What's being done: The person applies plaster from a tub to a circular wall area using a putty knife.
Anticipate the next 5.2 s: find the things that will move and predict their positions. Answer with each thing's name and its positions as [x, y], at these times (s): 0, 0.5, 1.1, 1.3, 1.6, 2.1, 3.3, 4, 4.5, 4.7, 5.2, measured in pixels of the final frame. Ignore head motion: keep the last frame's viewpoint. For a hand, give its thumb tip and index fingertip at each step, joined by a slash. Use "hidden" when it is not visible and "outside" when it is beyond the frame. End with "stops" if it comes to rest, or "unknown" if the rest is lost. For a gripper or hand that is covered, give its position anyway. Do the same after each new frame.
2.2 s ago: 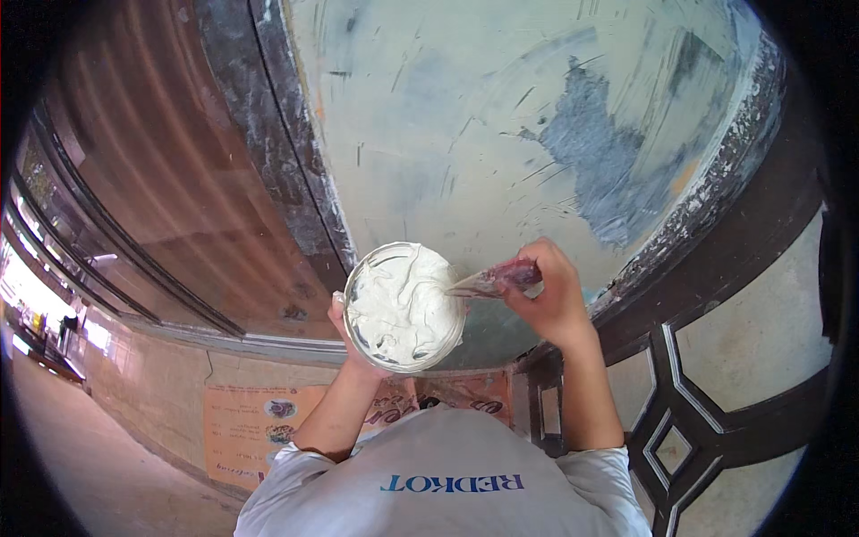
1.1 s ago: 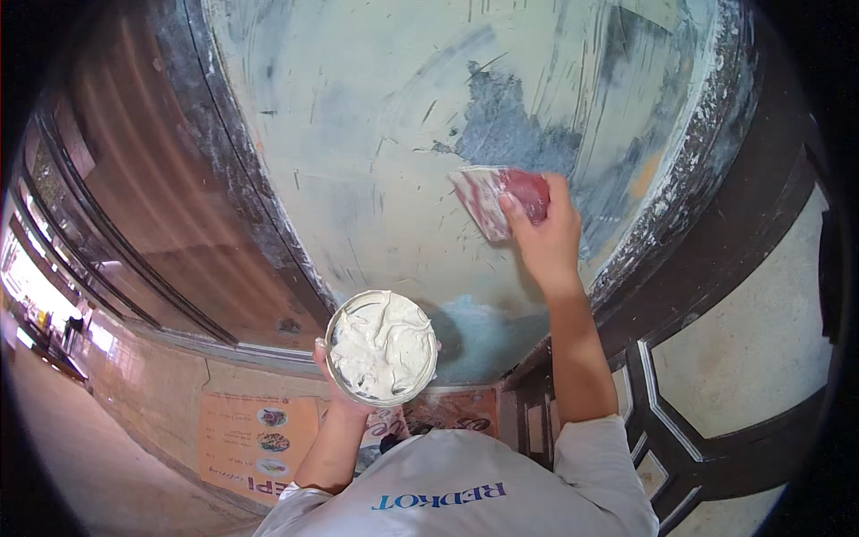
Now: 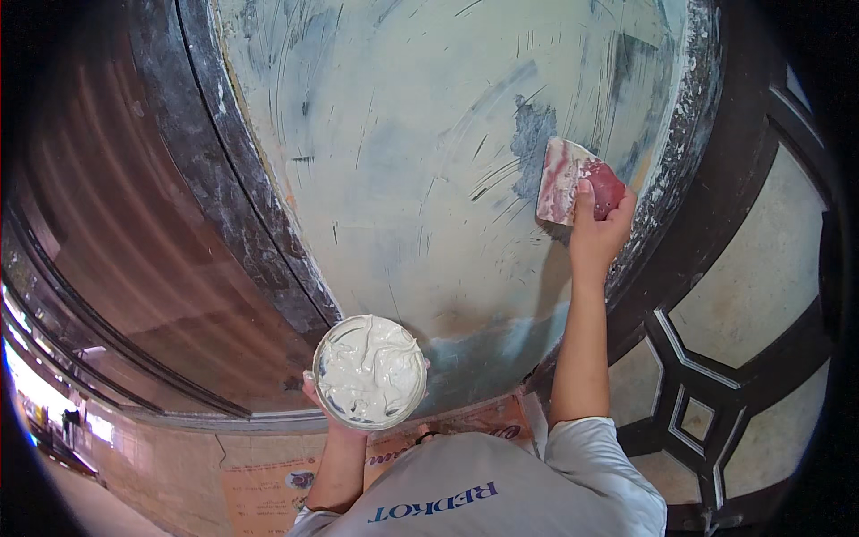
round tub of white plaster: [369, 372] [348, 373] [371, 369] [383, 368] [386, 373] [383, 374] [408, 370] [448, 378] [465, 389] [470, 391] [481, 393]
red putty knife: [576, 184] [559, 196] [603, 135] [554, 143] [582, 129] [492, 188] [540, 285] [537, 329] [546, 345] [553, 351] [556, 341]
left hand: [303, 373]/[366, 328] [284, 371]/[349, 329] [306, 370]/[373, 324] [318, 367]/[387, 323] [322, 372]/[387, 326] [318, 375]/[376, 330] [344, 367]/[408, 327] [380, 395]/[423, 337] [437, 402]/[440, 345] [447, 374]/[451, 343] [457, 373]/[470, 349]
right hand: [571, 184]/[595, 180] [565, 192]/[587, 187] [605, 122]/[624, 127] [569, 129]/[590, 122] [581, 124]/[602, 117] [517, 172]/[542, 154] [550, 277]/[561, 265] [549, 315]/[548, 290] [563, 338]/[560, 321] [568, 340]/[563, 321] [567, 333]/[568, 312]

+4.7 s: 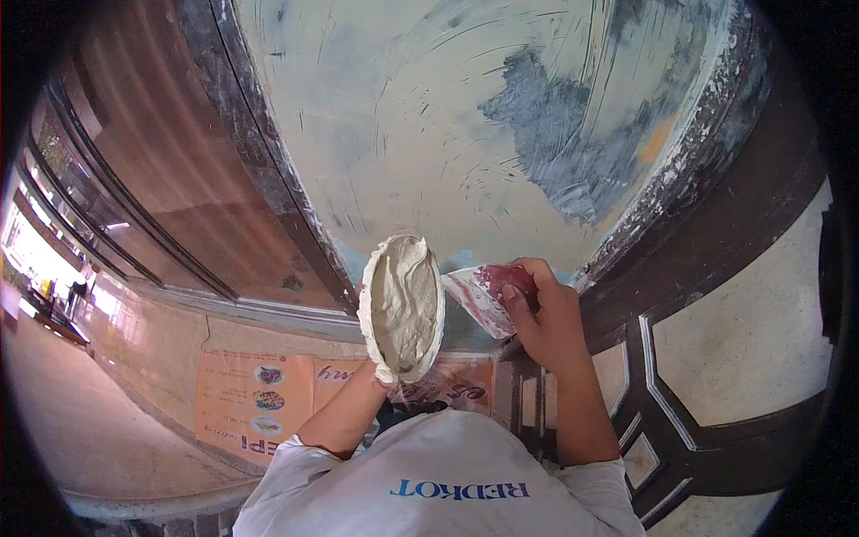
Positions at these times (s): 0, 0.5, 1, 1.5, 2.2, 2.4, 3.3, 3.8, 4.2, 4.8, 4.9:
round tub of white plaster: [401, 309] [421, 321] [423, 323] [425, 323] [411, 311] [412, 314] [410, 299] [409, 291] [408, 293] [410, 285] [410, 284]
red putty knife: [490, 294] [492, 281] [481, 278] [477, 282] [481, 278] [487, 277] [499, 298] [517, 278] [511, 259] [502, 257] [502, 258]
left hand: [378, 279]/[402, 256] [400, 289]/[428, 274] [396, 347]/[421, 274] [372, 326]/[432, 279] [343, 287]/[413, 266] [346, 288]/[420, 269] unknown
right hand: [510, 289]/[513, 267] [508, 278]/[516, 255] [496, 274]/[502, 251] [491, 298]/[489, 281] [491, 312]/[483, 290] [495, 312]/[489, 292] [519, 293]/[525, 275] [535, 275]/[539, 259] [537, 273]/[536, 260] [507, 308]/[499, 294] [504, 310]/[500, 297]

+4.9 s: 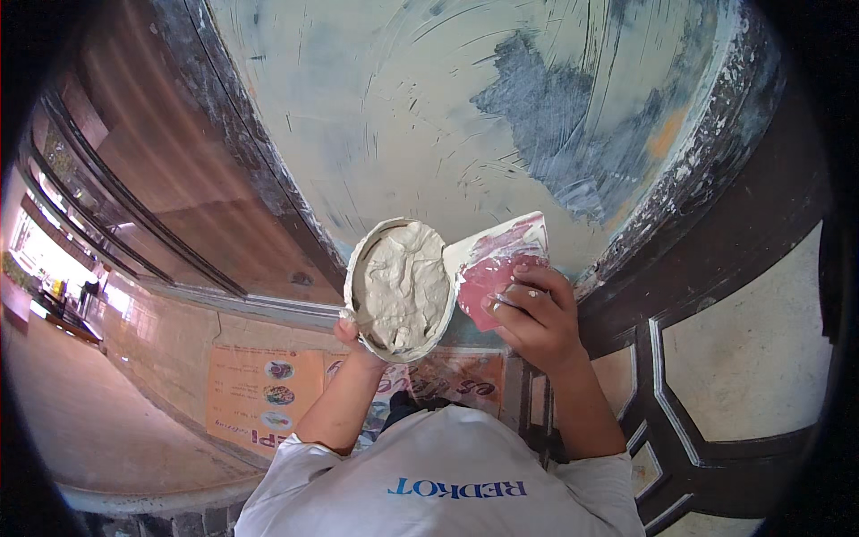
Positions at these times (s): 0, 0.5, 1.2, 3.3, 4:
round tub of white plaster: [400, 290] [411, 296] [420, 306] [370, 268] [408, 275]
red putty knife: [498, 262] [498, 261] [502, 270] [459, 233] [505, 244]
left hand: [346, 325]/[388, 241] [346, 298]/[410, 252] [359, 299]/[422, 266] [313, 247]/[386, 231] [345, 226]/[433, 227]
right hand: [500, 316]/[494, 304] [500, 305]/[498, 303] [515, 300]/[513, 290] [456, 244]/[479, 244] [501, 274]/[507, 260]

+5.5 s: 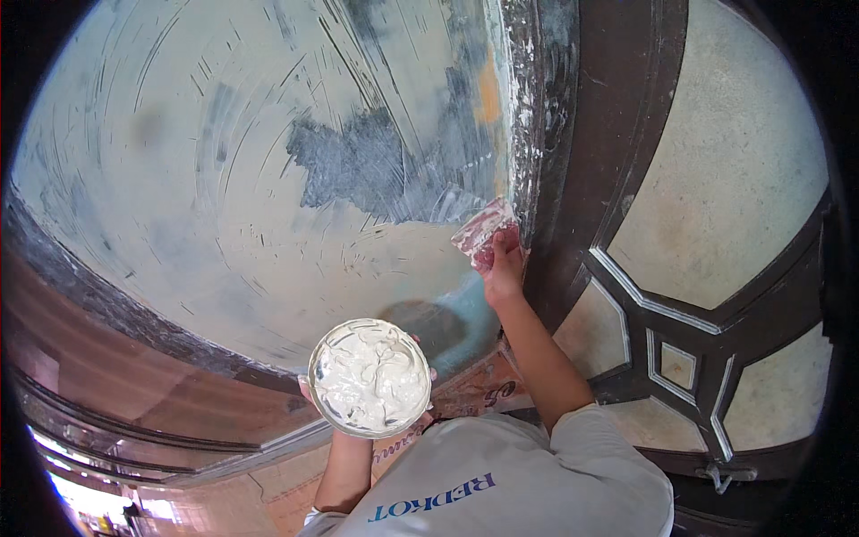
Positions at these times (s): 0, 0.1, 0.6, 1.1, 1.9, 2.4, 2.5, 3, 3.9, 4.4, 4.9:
round tub of white plaster: [369, 377] [370, 377] [358, 382] [349, 387] [333, 391] [327, 392] [324, 392] [336, 386] [380, 376] [392, 376] [381, 353]
red putty knife: [486, 234] [495, 247] [479, 235] [492, 240] [498, 263] [492, 249] [493, 278] [503, 262] [483, 252] [485, 303] [463, 287]
left hand: [295, 380]/[369, 323] [294, 377]/[374, 324] [290, 381]/[363, 331] [283, 384]/[351, 335] [268, 384]/[339, 343] [266, 381]/[337, 342] [265, 382]/[333, 342] [276, 379]/[340, 336] [310, 374]/[387, 331] [321, 380]/[389, 331] [313, 383]/[361, 311]
right hand: [498, 236]/[503, 229] [499, 248]/[503, 243] [488, 238]/[496, 228] [502, 247]/[505, 245] [496, 262]/[499, 261] [495, 255]/[507, 245] [499, 276]/[506, 271] [504, 268]/[514, 265] [493, 255]/[501, 245] [487, 300]/[492, 295] [466, 277]/[473, 246]

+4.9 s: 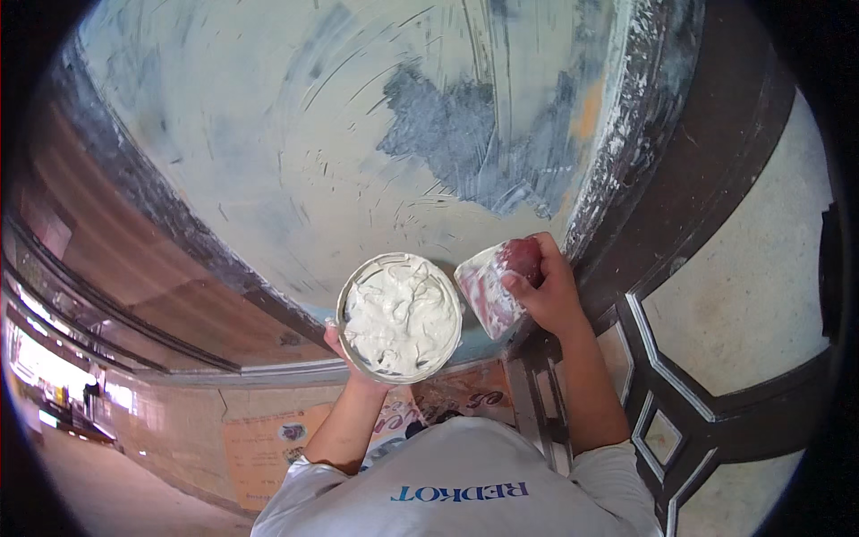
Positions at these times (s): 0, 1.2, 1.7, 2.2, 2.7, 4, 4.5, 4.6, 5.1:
round tub of white plaster: [399, 318] [377, 328] [324, 324] [299, 323] [306, 322] [326, 320] stops
red putty knife: [498, 282] [454, 291] [475, 141] [462, 109] [514, 64] [512, 95] [475, 131] [426, 175] [498, 53]
left hand: [323, 325]/[393, 272] [322, 361]/[365, 288] [253, 334]/[322, 273] [236, 332]/[299, 275] [241, 327]/[306, 274] [258, 326]/[331, 271] [262, 323]/[338, 270] [261, 323]/[333, 272] [264, 326]/[331, 275]
right hand: [504, 273]/[520, 247] [472, 311]/[471, 292] [482, 138]/[510, 124] [481, 89]/[513, 77] [504, 60]/[541, 52] [499, 103]/[523, 85] [477, 130]/[500, 110] [452, 153]/[472, 130] [490, 59]/[519, 47]

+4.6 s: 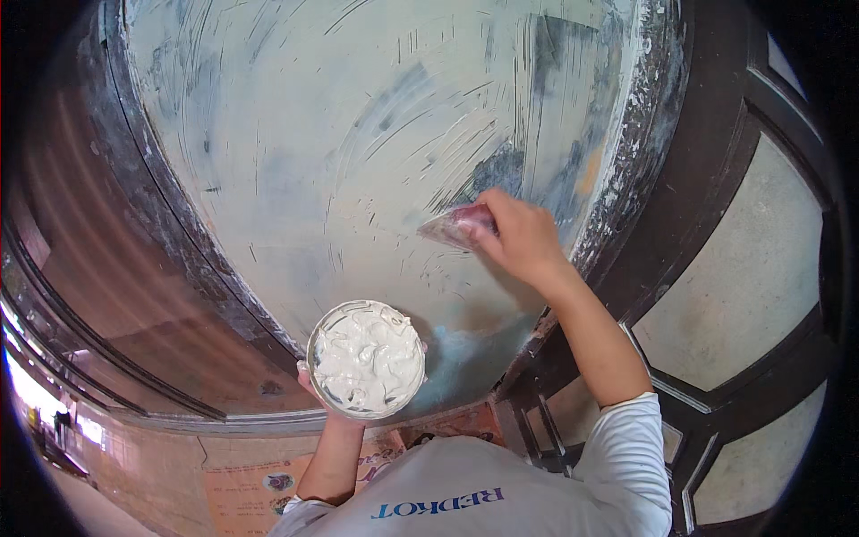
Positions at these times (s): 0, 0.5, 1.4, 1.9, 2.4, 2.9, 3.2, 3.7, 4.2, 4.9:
round tub of white plaster: [365, 360] [362, 363] [350, 370] [341, 371] [329, 374] [335, 384] [351, 397] [363, 449] [390, 459] [410, 447]
red putty knife: [459, 226] [533, 123] [465, 239] [462, 144] [568, 127] [494, 282] [548, 87] [441, 327] [479, 338] [457, 397]
left hand: [296, 367]/[361, 315] [296, 369]/[357, 318] [283, 373]/[350, 326] [275, 370]/[351, 326] [267, 367]/[335, 333] [275, 380]/[345, 340] [285, 398]/[358, 351] [305, 468]/[358, 407] [326, 480]/[382, 418] [336, 454]/[405, 397]
right hand: [484, 207]/[500, 186] [529, 129]/[548, 118] [474, 272]/[463, 257] [477, 202]/[459, 173] [567, 184]/[558, 149] [501, 313]/[493, 292] [550, 144]/[536, 108] [447, 352]/[429, 341] [494, 349]/[487, 329] [481, 407]/[475, 399]

